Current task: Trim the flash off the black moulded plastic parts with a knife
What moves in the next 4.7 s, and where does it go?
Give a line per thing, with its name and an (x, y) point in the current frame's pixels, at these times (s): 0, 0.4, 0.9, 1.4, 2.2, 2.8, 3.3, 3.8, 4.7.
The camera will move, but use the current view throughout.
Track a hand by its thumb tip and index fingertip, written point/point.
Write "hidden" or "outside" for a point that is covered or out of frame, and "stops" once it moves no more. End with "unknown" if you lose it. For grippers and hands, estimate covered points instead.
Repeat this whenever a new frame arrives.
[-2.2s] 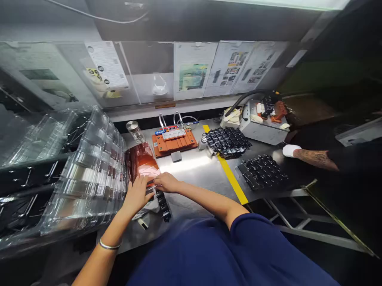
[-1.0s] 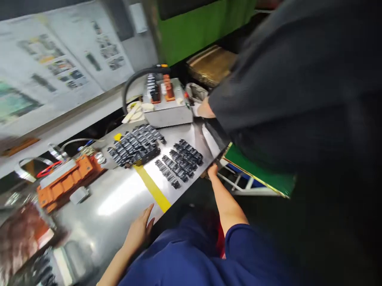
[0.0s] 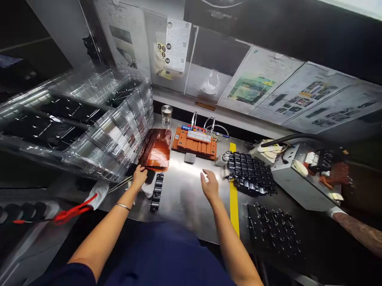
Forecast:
amber film strip: hidden hidden (158, 150) (160, 149) (164, 154) (209, 167) (207, 171) (203, 146) (197, 139)
left hand: (149, 166)/(147, 164) (142, 166)/(143, 165) (140, 155)/(143, 163) (162, 160)/(164, 160) (159, 154)/(159, 156) (150, 151)/(142, 149) (233, 140)/(232, 137) (205, 137)/(202, 143) (188, 134)/(186, 136)

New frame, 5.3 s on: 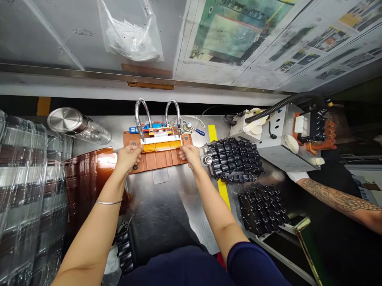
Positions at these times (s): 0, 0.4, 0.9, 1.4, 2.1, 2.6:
black moulded plastic part: (124, 248) (124, 248) (154, 206) (162, 153) (162, 147) (166, 195)
left hand: (143, 146)/(139, 151) (118, 169)/(120, 174) (101, 207)/(108, 204) (155, 163)/(159, 159) (153, 155)/(154, 148) (149, 213)/(143, 203)
right hand: (179, 146)/(182, 149) (139, 221)/(147, 206) (156, 221)/(154, 210) (173, 162)/(169, 156) (200, 128)/(197, 123) (188, 195)/(185, 180)

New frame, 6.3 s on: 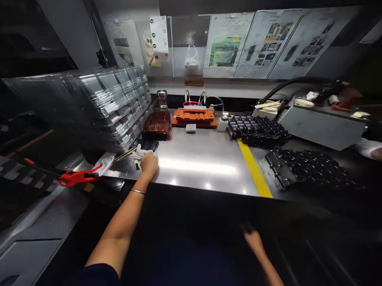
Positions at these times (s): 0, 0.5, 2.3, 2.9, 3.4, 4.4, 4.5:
black moulded plastic part: (279, 168) (279, 168) (279, 168) (279, 168) (279, 168) (206, 184) (202, 189)
slim metal craft knife: hidden hidden hidden hidden (162, 170) (233, 194) (231, 191)
left hand: (158, 150)/(154, 146) (186, 183)/(185, 179) (158, 150)/(158, 147) (136, 157)/(132, 154) (164, 173)/(166, 172) (218, 183)/(214, 179) (213, 186)/(210, 183)

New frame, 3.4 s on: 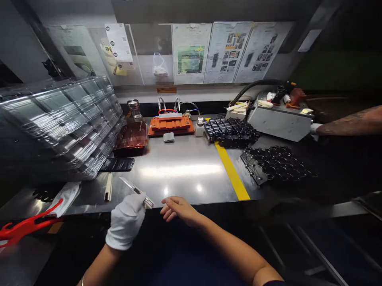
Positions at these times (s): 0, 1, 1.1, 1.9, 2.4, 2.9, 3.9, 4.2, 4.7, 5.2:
black moulded plastic part: (253, 167) (189, 194) (185, 200) (188, 218) (192, 218) (183, 212) (182, 209) stops
slim metal craft knife: (137, 193) (211, 206) (210, 204) (208, 188) (209, 186) (210, 187) (214, 197) (214, 193) (214, 197) (214, 200)
left hand: (139, 197)/(142, 195) (196, 198)/(193, 192) (191, 204)/(189, 197) (183, 213)/(183, 201) (181, 210)/(181, 198) (183, 207)/(181, 197) stops
right hand: (161, 199)/(160, 210) (207, 206)/(206, 210) (207, 203)/(203, 210) (194, 188)/(200, 192) (195, 183)/(202, 191) (195, 186)/(199, 187) (196, 198)/(204, 201) stops

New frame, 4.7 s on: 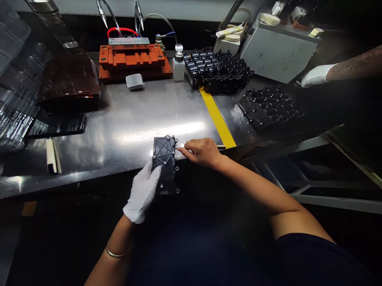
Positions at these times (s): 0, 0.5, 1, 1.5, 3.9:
black moulded plastic part: (165, 164) (165, 165) (165, 165) (165, 165) (150, 210)
slim metal craft knife: (199, 148) (200, 151) (200, 151) (200, 158) (186, 199)
right hand: (178, 149)/(187, 152) (179, 150)/(188, 153) (179, 151)/(188, 154) (179, 155)/(189, 162) (174, 201)/(172, 196)

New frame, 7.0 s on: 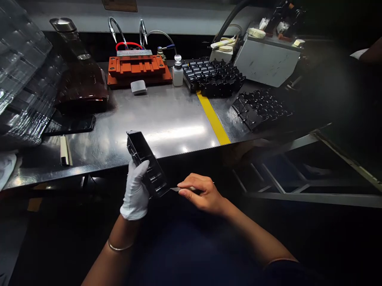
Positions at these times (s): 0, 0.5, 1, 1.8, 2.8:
black moulded plastic part: (147, 164) (162, 180) (155, 205) (154, 219) (168, 208)
slim metal craft knife: (189, 188) (188, 171) (205, 164) (203, 164) (206, 174)
left hand: (147, 161)/(147, 156) (166, 174)/(165, 162) (152, 193)/(164, 187) (158, 203)/(168, 204) (172, 198)/(179, 181)
right hand: (180, 192)/(176, 189) (180, 171)/(176, 169) (194, 174)/(190, 171) (191, 177)/(187, 174) (186, 174)/(192, 184)

